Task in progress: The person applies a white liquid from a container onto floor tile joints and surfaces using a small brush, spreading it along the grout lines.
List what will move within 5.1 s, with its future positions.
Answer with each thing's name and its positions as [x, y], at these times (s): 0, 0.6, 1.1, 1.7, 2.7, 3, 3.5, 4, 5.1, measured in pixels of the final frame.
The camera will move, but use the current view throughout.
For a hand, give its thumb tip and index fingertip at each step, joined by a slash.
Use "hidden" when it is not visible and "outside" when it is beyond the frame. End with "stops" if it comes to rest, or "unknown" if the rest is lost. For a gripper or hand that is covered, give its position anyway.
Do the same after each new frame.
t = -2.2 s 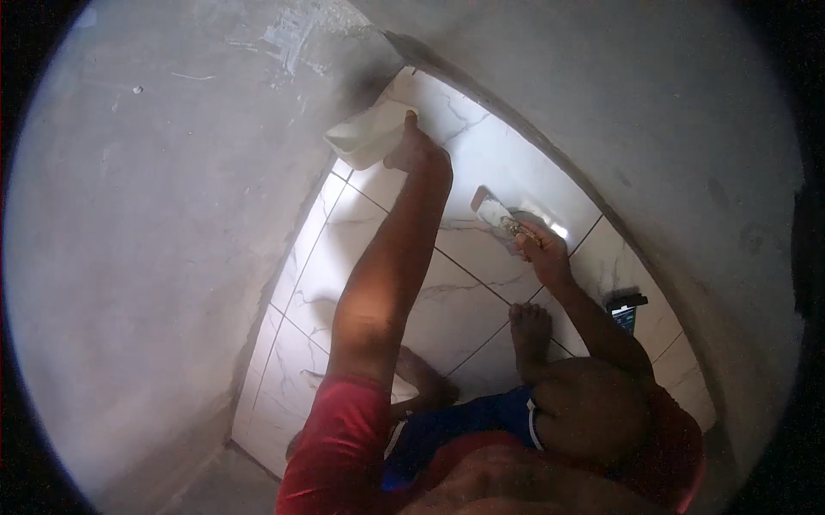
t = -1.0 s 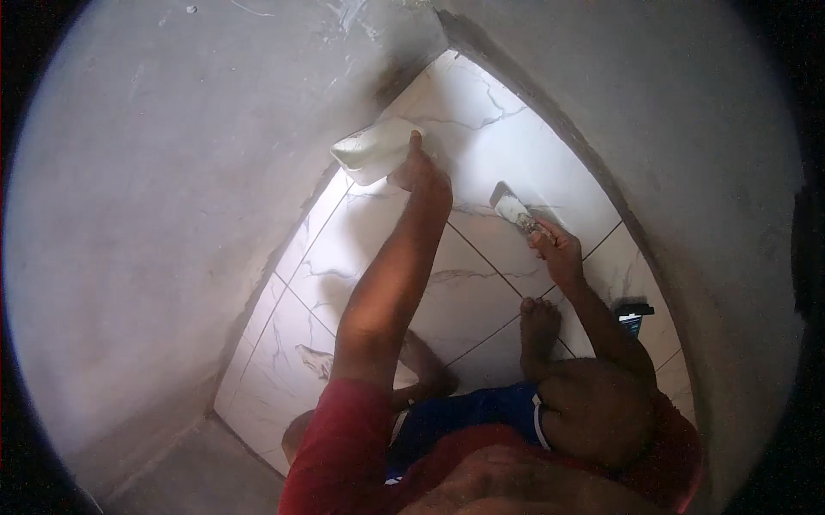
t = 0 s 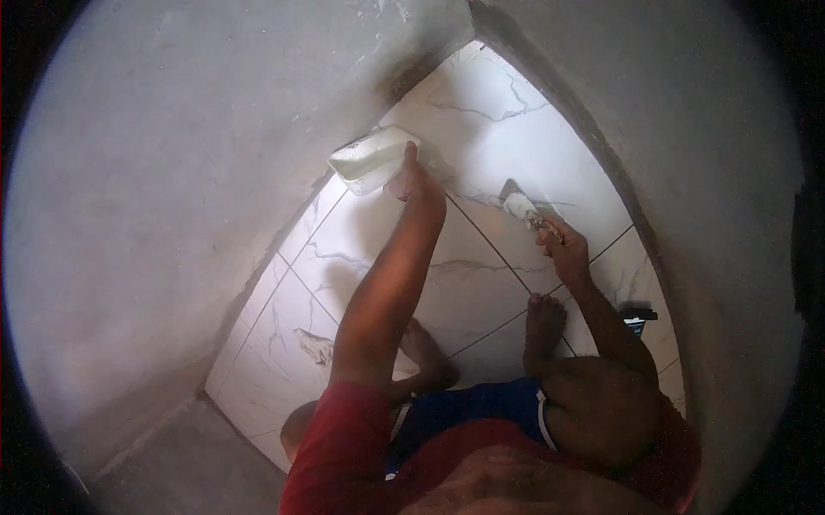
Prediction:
white plastic container: [374, 158] [373, 164] [373, 183] [365, 170] [376, 169] [380, 177] [390, 186] [402, 195] [424, 219]
left hand: [417, 145]/[407, 157] [409, 155]/[400, 167] [405, 184]/[394, 191] [401, 170]/[382, 180] [413, 170]/[391, 180] [419, 180]/[395, 188] [430, 191]/[404, 196] [440, 202]/[413, 209] [466, 227]/[434, 235]

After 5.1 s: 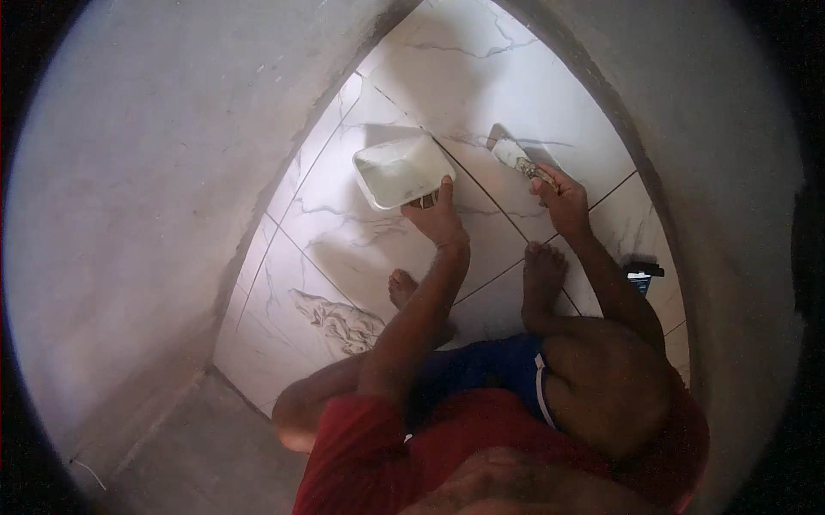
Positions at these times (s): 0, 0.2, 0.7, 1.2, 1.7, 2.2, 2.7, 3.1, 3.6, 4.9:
white plastic container: [402, 171] [406, 175] [419, 186] [429, 199] [443, 219] [462, 237] [468, 250] [461, 253] [466, 232] [577, 106]
small brush-like putty knife: [518, 158] [519, 158] [520, 159] [521, 158] [519, 160] [520, 160] [521, 163] [528, 160] [570, 210] [529, 297]
left hand: [446, 179]/[415, 187] [451, 183]/[419, 188] [463, 194]/[426, 199] [474, 211]/[432, 214] [487, 233]/[438, 231] [503, 254]/[458, 246] [506, 271]/[464, 260] [492, 283]/[455, 263] [480, 278]/[456, 243] [579, 165]/[559, 120]
right hand: [536, 181]/[536, 167] [536, 181]/[537, 167] [537, 181]/[538, 167] [537, 181]/[539, 167] [538, 184]/[540, 168] [539, 184]/[540, 169] [539, 186]/[542, 171] [545, 184]/[547, 167] [585, 243]/[589, 228] [532, 325]/[536, 306]

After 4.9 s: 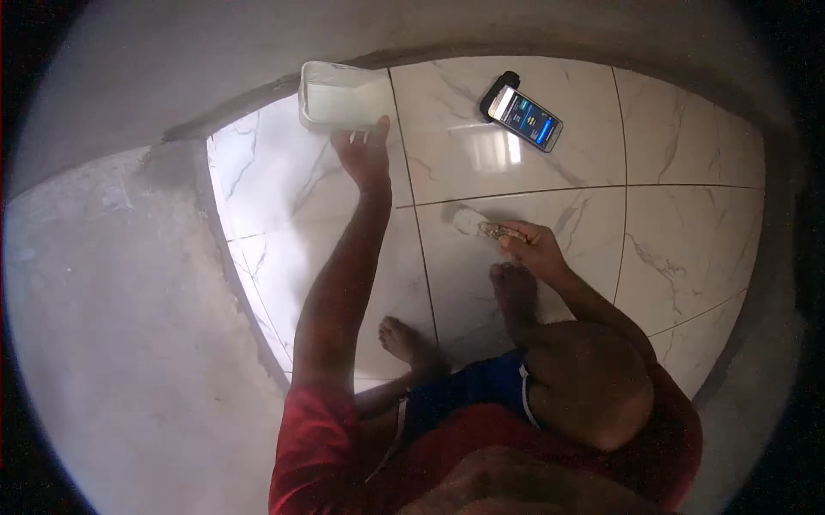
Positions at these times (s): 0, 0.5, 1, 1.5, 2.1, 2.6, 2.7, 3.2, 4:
white plastic container: [344, 98] [350, 94] [347, 92] [350, 92] [350, 94] [351, 97] [351, 97] [352, 105] [361, 136]
left hand: [387, 120]/[351, 116] [392, 117]/[353, 115] [391, 114]/[349, 111] [394, 112]/[350, 111] [393, 116]/[350, 113] [394, 123]/[350, 119] [392, 123]/[349, 119] [393, 132]/[348, 126] [402, 165]/[360, 158]

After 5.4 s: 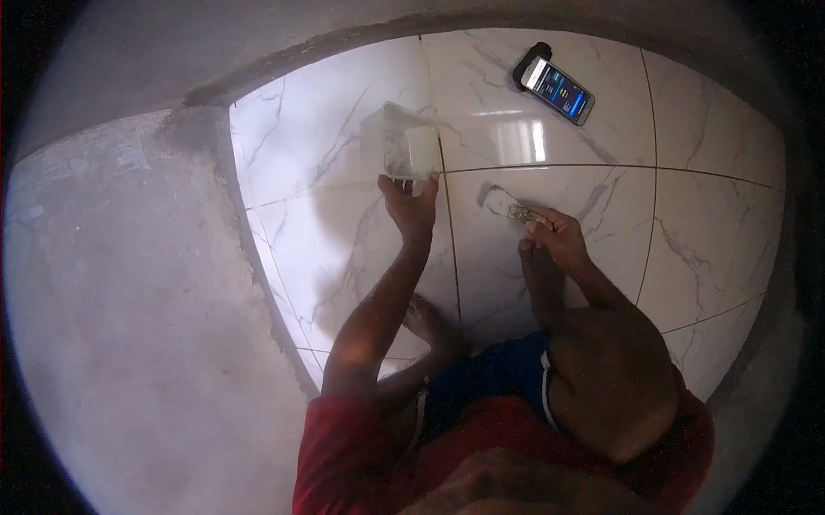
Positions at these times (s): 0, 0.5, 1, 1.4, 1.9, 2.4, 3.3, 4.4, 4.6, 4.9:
white plastic container: [401, 144] [406, 156] [409, 173] [416, 190] [421, 216] [429, 234] [434, 265] [429, 288] [403, 259] [402, 195]
left hand: [435, 175]/[397, 164] [438, 188]/[402, 180] [438, 203]/[405, 199] [442, 219]/[412, 216] [445, 243]/[412, 235] [451, 260]/[422, 255] [453, 285]/[419, 271] [448, 312]/[429, 298] [438, 283]/[409, 268] [439, 224]/[395, 213]

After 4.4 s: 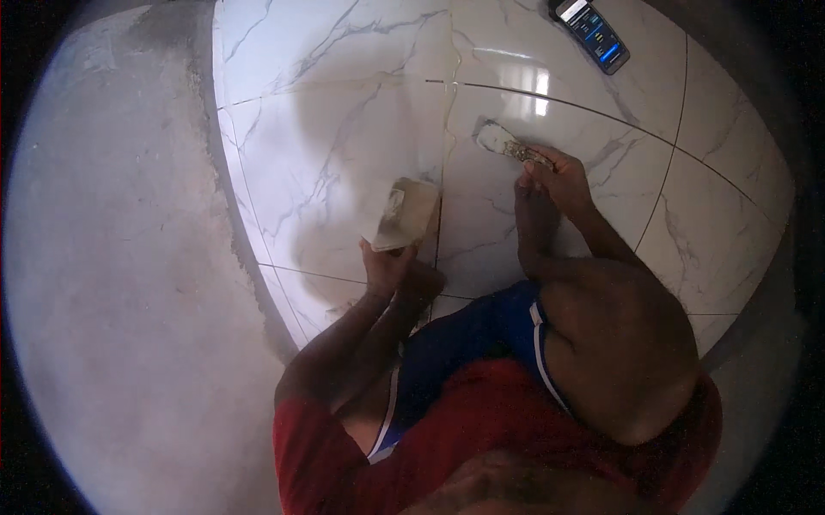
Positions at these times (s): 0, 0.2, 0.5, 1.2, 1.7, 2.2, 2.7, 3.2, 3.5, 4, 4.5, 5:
white plastic container: [400, 215] [374, 177] [385, 105] [393, 96] [367, 102] [326, 115] [257, 175] [219, 136] [222, 127] [221, 127] [224, 124] [234, 122]
small brush-like putty knife: [507, 144] [506, 143] [510, 138] [513, 136] [514, 136] [513, 135] [519, 132] [502, 139] [514, 136] stops
left hand: [416, 245]/[397, 227] [410, 211]/[379, 189] [423, 143]/[374, 124] [421, 139]/[379, 125] [403, 138]/[354, 118] [361, 157]/[329, 136] [294, 189]/[280, 185] [252, 125]/[233, 145] [257, 116]/[233, 138] [256, 117]/[229, 140] [261, 115]/[235, 136] [274, 118]/[244, 139]
right hand: [530, 165]/[526, 151] [530, 163]/[526, 150] [532, 160]/[529, 147] [533, 157]/[531, 144] [533, 158]/[532, 146] [536, 155]/[533, 140] [551, 151]/[548, 132] [531, 155]/[531, 139] [543, 154]/[540, 138] stops

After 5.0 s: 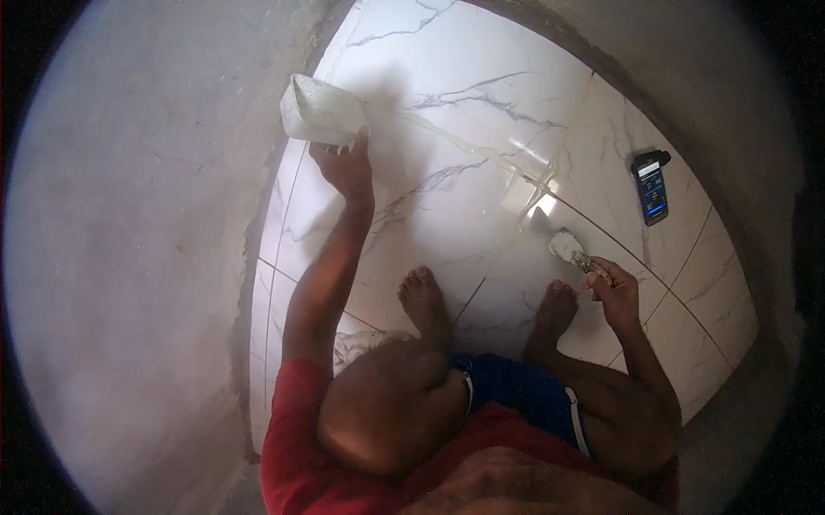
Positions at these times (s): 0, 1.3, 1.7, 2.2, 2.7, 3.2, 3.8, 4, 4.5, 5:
white plastic container: [322, 111] [288, 157] [302, 166] [336, 195] [369, 205] [360, 205] [360, 200] [357, 200] [362, 194] [365, 192]
small brush-like putty knife: [572, 252] [568, 253] [557, 258] [511, 188] [593, 186] [486, 146] [348, 81] [352, 42] outside [353, 53]
left hand: [366, 130]/[322, 133] [320, 168]/[296, 169] [334, 172]/[313, 175] [363, 217]/[350, 210] [389, 237]/[376, 222] [381, 236]/[371, 219] [372, 231]/[364, 212] [367, 230]/[360, 212] [364, 231]/[361, 209] [369, 227]/[368, 208]
right hand: [591, 274]/[591, 261] [586, 272]/[588, 258] [578, 272]/[578, 258] [543, 192]/[543, 188] [609, 195]/[613, 195] [504, 152]/[504, 139] [367, 81]/[367, 72] [368, 39]/[373, 33] outside [379, 53]/[364, 44]

